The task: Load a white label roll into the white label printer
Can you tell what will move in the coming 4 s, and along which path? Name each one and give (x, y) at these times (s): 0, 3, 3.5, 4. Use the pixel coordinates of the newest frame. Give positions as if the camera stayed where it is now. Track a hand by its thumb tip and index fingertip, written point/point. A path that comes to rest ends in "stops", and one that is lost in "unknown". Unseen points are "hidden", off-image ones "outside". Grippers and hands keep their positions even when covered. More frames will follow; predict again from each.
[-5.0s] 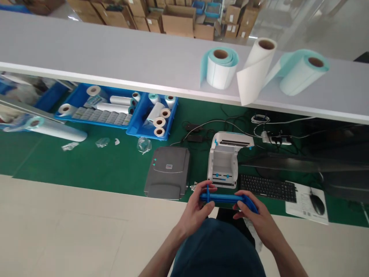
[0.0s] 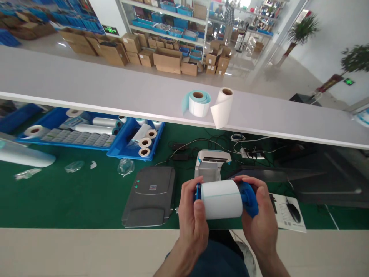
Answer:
white label roll with teal backing: (221, 199) (215, 189) (210, 184) (210, 183)
blue round spindle end cap: (249, 199) hidden (217, 180) (217, 178)

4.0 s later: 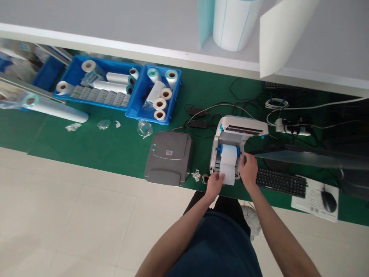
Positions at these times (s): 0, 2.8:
left hand: (225, 173)/(225, 176) (218, 162)/(212, 159)
right hand: (238, 156)/(241, 154) (233, 166)/(238, 167)

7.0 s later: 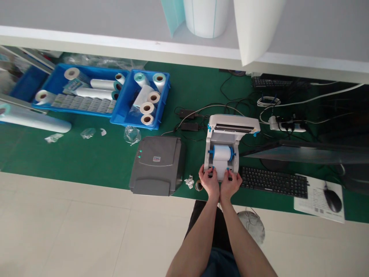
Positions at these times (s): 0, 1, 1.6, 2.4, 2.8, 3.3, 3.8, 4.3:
left hand: (214, 169)/(213, 168) (213, 170)/(213, 168) (210, 171)/(213, 168) (210, 171)/(213, 168) (206, 166)/(207, 158) (211, 156)/(213, 151) stops
right hand: (228, 169)/(231, 171) (229, 170)/(233, 171) (229, 170)/(233, 171) (229, 171)/(233, 171) (236, 168)/(238, 166) (229, 159)/(233, 155) stops

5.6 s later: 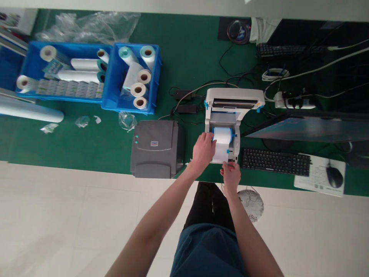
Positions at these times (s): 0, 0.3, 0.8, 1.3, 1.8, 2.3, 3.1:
left hand: (215, 143)/(215, 138) (213, 164)/(212, 162) (214, 162)/(212, 164) (214, 167)/(211, 167) (211, 165)/(208, 166) (206, 162)/(203, 161) (209, 138)/(212, 133)
right hand: (225, 161)/(225, 163) (226, 160)/(227, 162) (226, 161)/(226, 163) (226, 166)/(225, 168) (226, 166)/(225, 168) (234, 159)/(236, 161) (232, 142)/(236, 136)

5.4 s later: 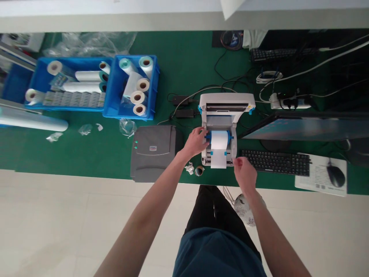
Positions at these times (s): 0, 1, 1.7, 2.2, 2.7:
left hand: (208, 142)/(208, 131) (204, 138)/(206, 138) (208, 138)/(209, 137) stops
right hand: (234, 159)/(237, 160) (216, 141)/(217, 134) (216, 140)/(218, 133) unknown

